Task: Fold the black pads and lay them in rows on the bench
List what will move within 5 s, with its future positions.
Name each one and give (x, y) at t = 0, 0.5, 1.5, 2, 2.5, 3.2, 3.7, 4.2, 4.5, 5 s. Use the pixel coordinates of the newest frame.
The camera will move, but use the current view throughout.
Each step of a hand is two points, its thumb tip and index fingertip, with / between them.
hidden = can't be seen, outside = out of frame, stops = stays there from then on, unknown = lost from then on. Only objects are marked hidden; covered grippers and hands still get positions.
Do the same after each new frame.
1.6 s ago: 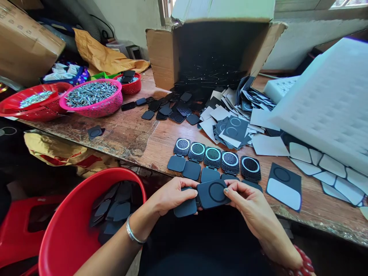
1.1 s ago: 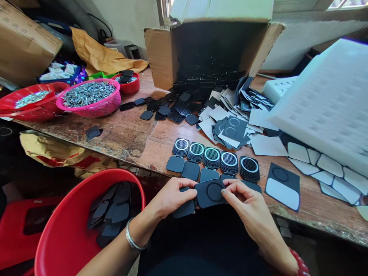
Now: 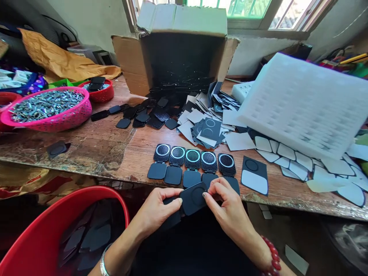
black hinged holder: (181, 208) (190, 215) (114, 225) (89, 240) hidden hidden hidden hidden hidden hidden
black pad with embossed ring: (194, 199) (202, 207) (126, 201) (92, 224) hidden hidden hidden hidden hidden hidden
black pad with embossed ring: (210, 123) (210, 123) (210, 123) (210, 123) (210, 123) (210, 123) (210, 123) (210, 123) (210, 124) (205, 142)
black pad with embossed ring: (208, 133) (208, 133) (208, 133) (208, 133) (208, 133) (208, 133) (208, 133) (208, 133) (206, 133) (203, 154)
white backing sheet with black border: (209, 128) (209, 128) (209, 128) (209, 128) (209, 128) (209, 128) (209, 128) (209, 128) (208, 129) (204, 148)
left hand: (188, 200)/(194, 195) (200, 210)/(200, 204) (114, 213)/(115, 226) (86, 217)/(84, 221) (172, 158)/(173, 157) (227, 142)/(225, 147) unknown
right hand: (206, 191)/(211, 201) (211, 203)/(220, 202) unknown

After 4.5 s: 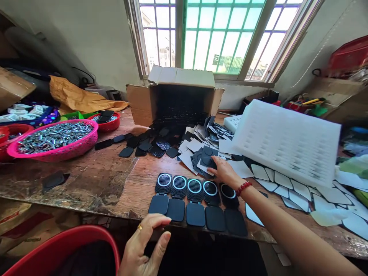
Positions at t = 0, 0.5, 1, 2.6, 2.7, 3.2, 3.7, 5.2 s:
black pad with embossed ring: (209, 153) (206, 172) (201, 211) (156, 254) (157, 257) (157, 257) (133, 237) hidden
black pad with embossed ring: (206, 161) (206, 184) (205, 237) (184, 216) (186, 215) (222, 198) (257, 181) (294, 236)
white backing sheet with black border: (208, 157) (206, 179) (202, 224) (201, 208) (203, 210) (206, 207) (175, 195) (285, 205)
left hand: (167, 234)/(169, 224) (168, 205)/(184, 203) (203, 214)/(202, 206) (191, 214)/(188, 203) (193, 216)/(190, 206) (197, 214)/(195, 229) (176, 191)/(171, 190) unknown
right hand: (210, 167)/(208, 159) (215, 172)/(208, 164) (214, 209)/(204, 205) (197, 220)/(189, 211) (201, 211)/(193, 205) (207, 238)/(190, 236) (258, 228)/(270, 201) (320, 239)/(307, 202)

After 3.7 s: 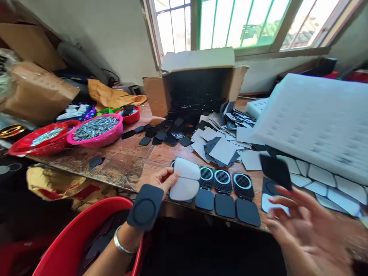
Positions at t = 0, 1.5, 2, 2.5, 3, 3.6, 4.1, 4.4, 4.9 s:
black hinged holder: (173, 178) (173, 178) (173, 178) (173, 178) (173, 178) (174, 173) (169, 188) (195, 209) (203, 210)
black pad with embossed ring: (145, 207) hidden hidden (188, 221) (165, 238) (157, 207) (121, 214) (149, 227) (164, 226)
black pad with embossed ring: (275, 172) (300, 230) (276, 190) (229, 198) (215, 197) (210, 185) (214, 200) (217, 201) (222, 204)
white backing sheet with black border: (185, 180) (320, 205) (320, 205) (320, 205) hidden hidden hidden hidden hidden
right hand: (270, 221)/(290, 195) (352, 243)/(342, 200) (352, 242)/(304, 214) (269, 216)/(255, 204) (238, 201)/(237, 191) (218, 185)/(222, 190) (223, 194)/(226, 199) (228, 195)/(231, 204) (234, 199)/(240, 210)

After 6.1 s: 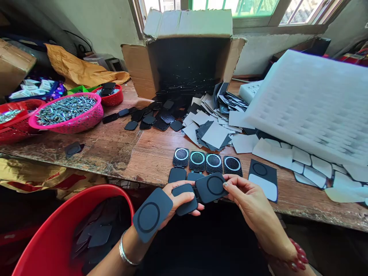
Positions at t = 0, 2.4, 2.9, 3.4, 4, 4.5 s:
black hinged holder: (194, 194) (156, 153) stops
black pad with embossed ring: (152, 215) hidden (215, 147) (266, 131) (251, 97) (266, 122)
black pad with embossed ring: (211, 187) (161, 149) stops
white foam tray: (311, 106) (311, 106) (311, 106) (313, 102) (281, 83) (280, 84)
small translucent glue bottle: (344, 195) (358, 193) outside outside stops
right hand: (222, 181)/(228, 191) (351, 198)/(367, 200) outside outside (357, 138)/(360, 136) outside

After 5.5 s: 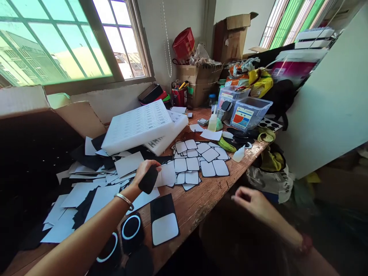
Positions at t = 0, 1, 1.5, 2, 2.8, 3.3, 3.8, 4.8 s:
black pad with embossed ring: (148, 179) (183, 192) (184, 190) (185, 190) (169, 194) (167, 195) (171, 180) hidden
bunch of white backing sheets: (194, 158) hidden hidden (194, 152) (205, 108) (263, 215) hidden hidden
bunch of white backing sheets: (213, 166) (213, 166) (213, 166) (213, 166) (213, 166) (213, 166) (213, 166) (198, 170)
left hand: (162, 169)/(160, 168) (195, 185)/(182, 166) (191, 181)/(175, 162) (192, 178)/(175, 162) (182, 183)/(170, 167) (180, 182)/(170, 168) (180, 187)/(177, 159) unknown

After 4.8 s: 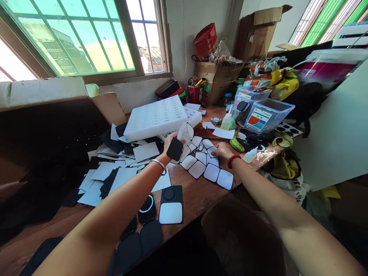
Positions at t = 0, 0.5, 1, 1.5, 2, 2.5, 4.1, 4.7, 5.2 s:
black pad with embossed ring: hidden hidden (188, 173) (177, 178) (180, 178) hidden hidden hidden hidden
bunch of white backing sheets: (203, 165) (200, 166) (203, 166) (235, 177) hidden hidden hidden hidden hidden
small bunch of white backing sheets: (198, 143) (198, 143) (198, 143) (198, 143) (198, 143) (189, 147) (197, 158) stops

